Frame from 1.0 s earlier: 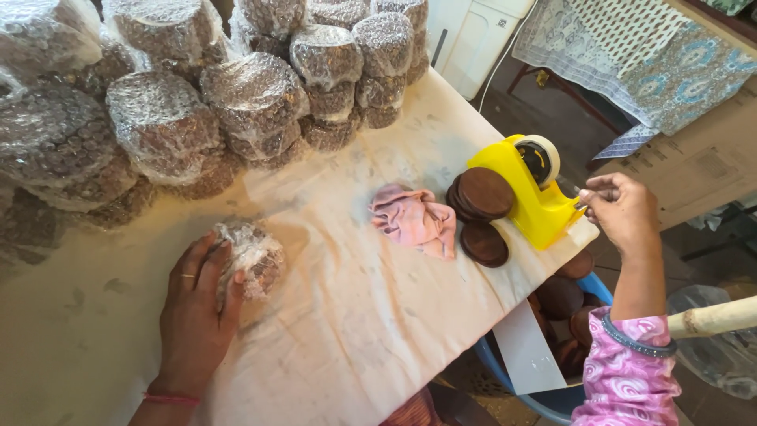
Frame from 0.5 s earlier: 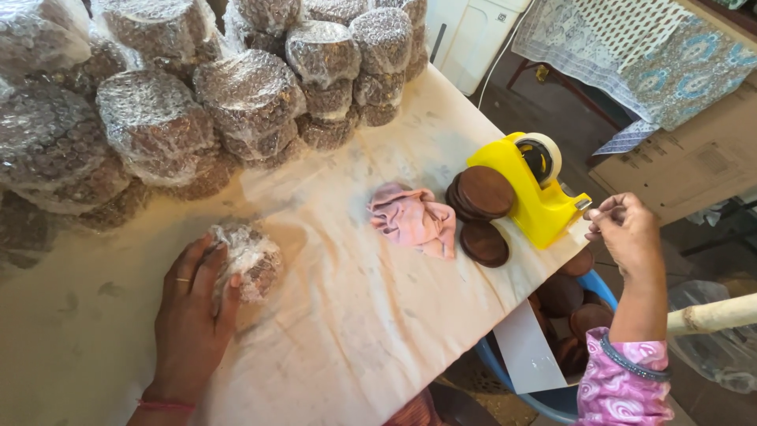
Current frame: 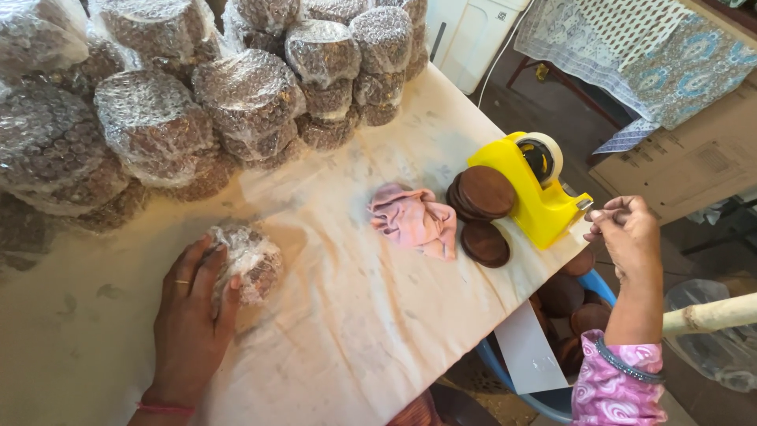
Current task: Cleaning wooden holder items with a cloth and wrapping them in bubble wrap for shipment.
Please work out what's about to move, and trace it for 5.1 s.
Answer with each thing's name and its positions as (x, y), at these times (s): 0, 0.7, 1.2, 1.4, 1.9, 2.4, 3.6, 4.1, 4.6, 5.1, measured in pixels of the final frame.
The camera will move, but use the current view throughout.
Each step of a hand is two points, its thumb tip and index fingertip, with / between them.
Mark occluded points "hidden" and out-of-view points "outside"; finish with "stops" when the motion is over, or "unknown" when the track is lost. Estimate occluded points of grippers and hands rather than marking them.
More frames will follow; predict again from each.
strip of clear tape: (588, 214) (472, 218) (361, 222) (307, 224) (287, 229) (301, 204) (269, 228) (255, 247) (261, 243) hidden
left hand: (234, 281)/(221, 252) (238, 276)/(225, 248) (239, 269)/(221, 242) (242, 269)/(226, 242) (250, 265)/(237, 239) stops
right hand: (596, 212)/(606, 206) (615, 223)/(623, 216) (431, 214)/(428, 199) (315, 225)/(312, 213) (293, 230)/(289, 223) (304, 204)/(301, 196) (272, 225)/(265, 215) (264, 246)/(254, 232) (269, 244)/(262, 231) (273, 233)/(261, 217)

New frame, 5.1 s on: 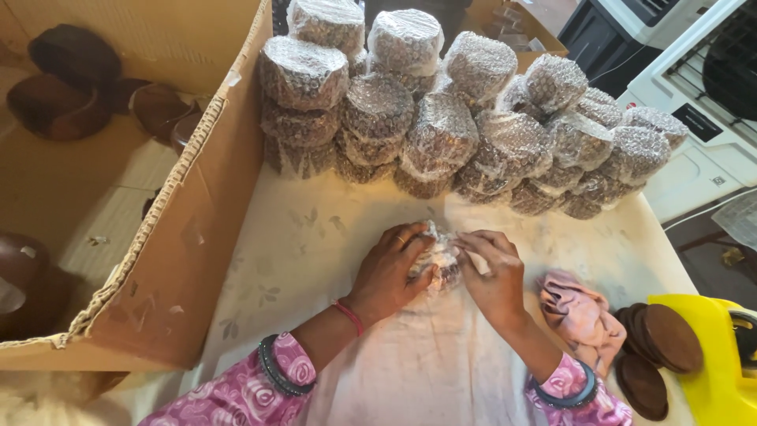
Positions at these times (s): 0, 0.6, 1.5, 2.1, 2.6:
left hand: (431, 271)/(429, 241) (431, 268)/(434, 227) (425, 264)/(422, 243) (401, 253)/(407, 232) (412, 288)/(403, 240)
right hand: (459, 252)/(458, 235) (451, 259)/(446, 242) (455, 267)/(453, 250) (483, 263)/(482, 243) (429, 284)/(436, 248)

